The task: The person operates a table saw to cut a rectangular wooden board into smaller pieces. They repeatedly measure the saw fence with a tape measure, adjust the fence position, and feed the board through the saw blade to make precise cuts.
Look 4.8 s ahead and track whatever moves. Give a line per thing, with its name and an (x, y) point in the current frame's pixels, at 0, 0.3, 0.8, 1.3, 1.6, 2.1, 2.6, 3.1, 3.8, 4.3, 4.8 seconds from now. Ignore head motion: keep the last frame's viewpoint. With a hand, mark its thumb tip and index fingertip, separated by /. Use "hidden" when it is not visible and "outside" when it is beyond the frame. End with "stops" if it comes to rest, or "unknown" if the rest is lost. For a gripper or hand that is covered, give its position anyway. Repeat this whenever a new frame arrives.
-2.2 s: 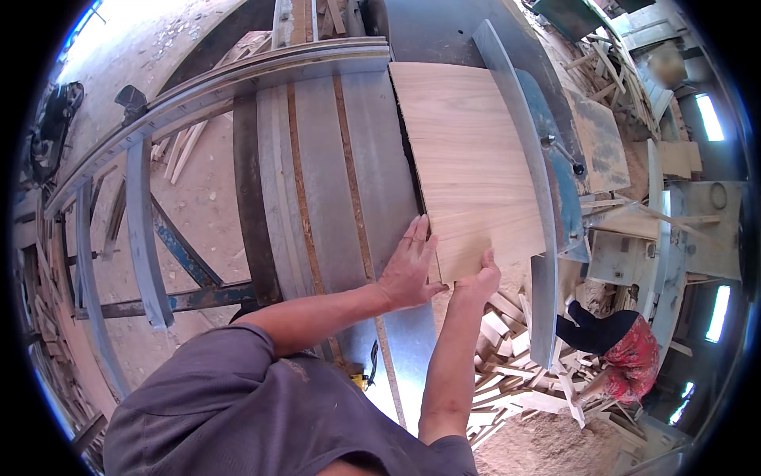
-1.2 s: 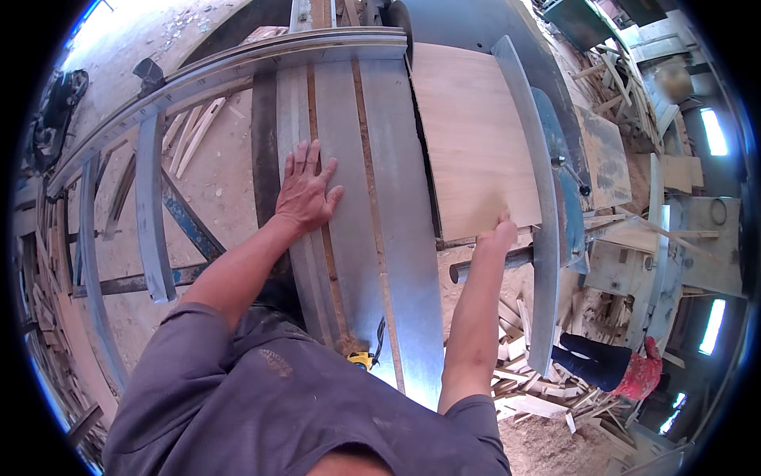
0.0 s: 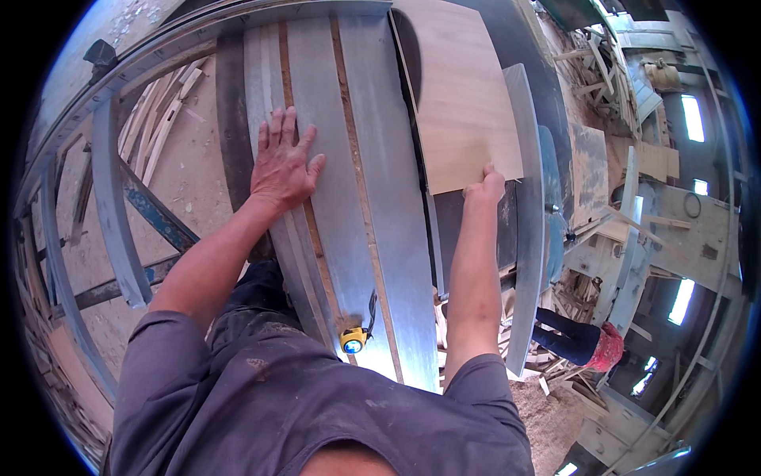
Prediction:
reddish plywood board: (461, 95) (465, 94) (464, 79) (459, 60) (476, 49) (509, 105) (400, 253) (267, 149) (283, 117) (281, 119) (291, 115)
metal sliding saw table with crosscut fence: (339, 167) (351, 164) (345, 160) (338, 156) (334, 155) (330, 176) (333, 235) stops
thin plywood offcut strip: hidden hidden hidden (400, 82) (400, 82) (400, 82) (400, 82) (411, 203) hidden hidden hidden
right hand: (490, 162)/(486, 159) (487, 150)/(484, 150) (486, 127)/(484, 127) (487, 109)/(485, 108) (510, 108)/(505, 105) (538, 239)/(529, 227) (458, 346)/(458, 331) (423, 216)/(431, 201) (340, 213)/(356, 183) (317, 187)/(335, 151) (313, 185)/(334, 149)

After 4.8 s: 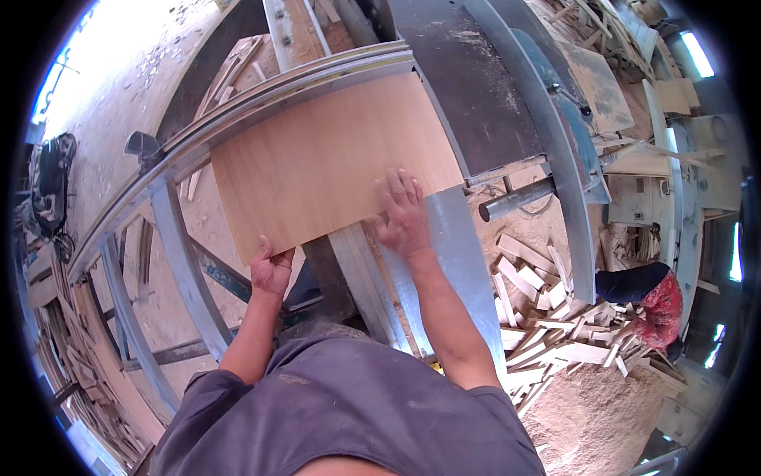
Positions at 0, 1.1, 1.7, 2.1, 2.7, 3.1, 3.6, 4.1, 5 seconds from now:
reddish plywood board: (335, 161) (336, 141) (329, 129) (317, 130) (312, 144) (316, 150) (318, 157) (304, 160) (296, 155)
metal sliding saw table with crosscut fence: (404, 256) (404, 256) (404, 256) (404, 256) (384, 228) (383, 235) (385, 229) (398, 218) (405, 224)
left hand: (260, 235)/(266, 224) (272, 239)/(276, 232) (264, 224)/(264, 216) (268, 222)/(275, 220) (304, 268)/(303, 274) (306, 275)/(301, 287) (304, 270)/(298, 280) (306, 265)/(303, 274) (314, 273)/(308, 279)
right hand: (371, 216)/(381, 181) (350, 203)/(361, 159) (350, 194)/(362, 153) (350, 192)/(363, 148) (353, 198)/(365, 151) (348, 197)/(360, 152) (344, 190)/(356, 146) (344, 184)/(355, 140) (357, 192)/(365, 148)

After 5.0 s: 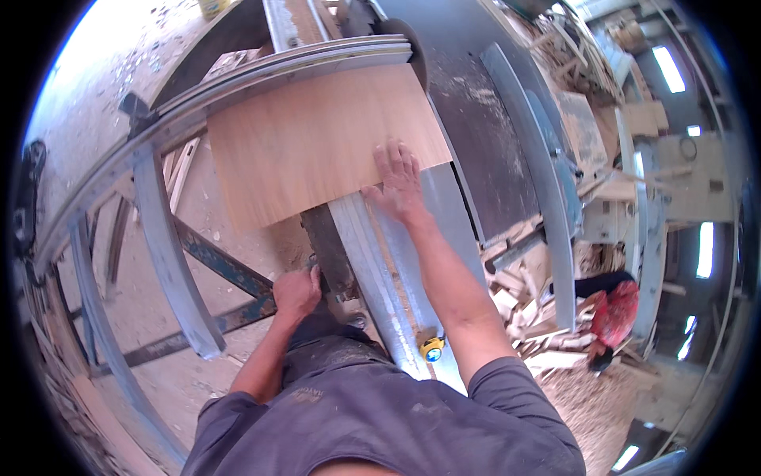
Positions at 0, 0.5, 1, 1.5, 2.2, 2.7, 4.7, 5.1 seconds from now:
reddish plywood board: (327, 140) (334, 146) (369, 242) (393, 244) (430, 290) stops
yellow tape measure: (432, 349) (432, 349) (432, 349) (431, 387) outside outside (416, 439) (406, 426)
pale wide wooden panel: hidden (491, 473) (491, 473) (491, 473) (491, 473) (486, 474) (486, 469) outside
long narrow wooden slat: hidden hidden (466, 458) (466, 458) (466, 458) (460, 453) (437, 428) (437, 428)
metal sliding saw table with crosscut fence: (395, 232) (442, 369) stops
left hand: (318, 268)/(308, 276) (241, 223)/(249, 213) (218, 223)/(230, 217) (292, 219)/(292, 221) (460, 436)/(474, 435) (450, 436)/(468, 437) (426, 453)/(428, 442) (417, 439)/(416, 430)
right hand: (368, 188)/(380, 147) (423, 182)/(443, 167) (423, 334)/(442, 322) (426, 392)/(446, 390) outside outside outside outside

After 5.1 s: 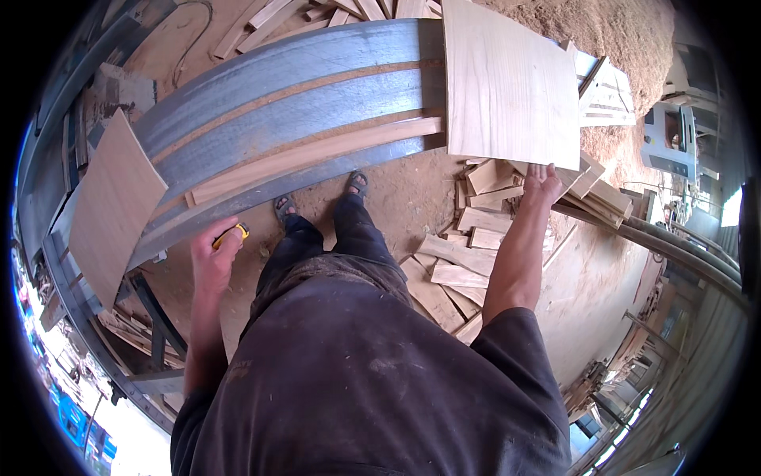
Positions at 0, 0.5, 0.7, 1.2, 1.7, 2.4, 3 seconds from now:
yellow tape measure: (232, 236) (257, 226) (290, 226) (294, 219) (180, 223) (198, 189) (201, 192)
left hand: (236, 233)/(238, 223) (264, 222)/(264, 207) (305, 227)/(300, 201) (306, 222)/(298, 192) (183, 219)/(178, 219) (192, 196)/(193, 199) (195, 200)/(193, 195)
right hand: (547, 163)/(543, 159) (490, 163)/(487, 161) (348, 200)/(347, 203) (354, 193)/(359, 195) (451, 111)/(450, 117) (446, 105)/(446, 101) (445, 107)/(443, 103)

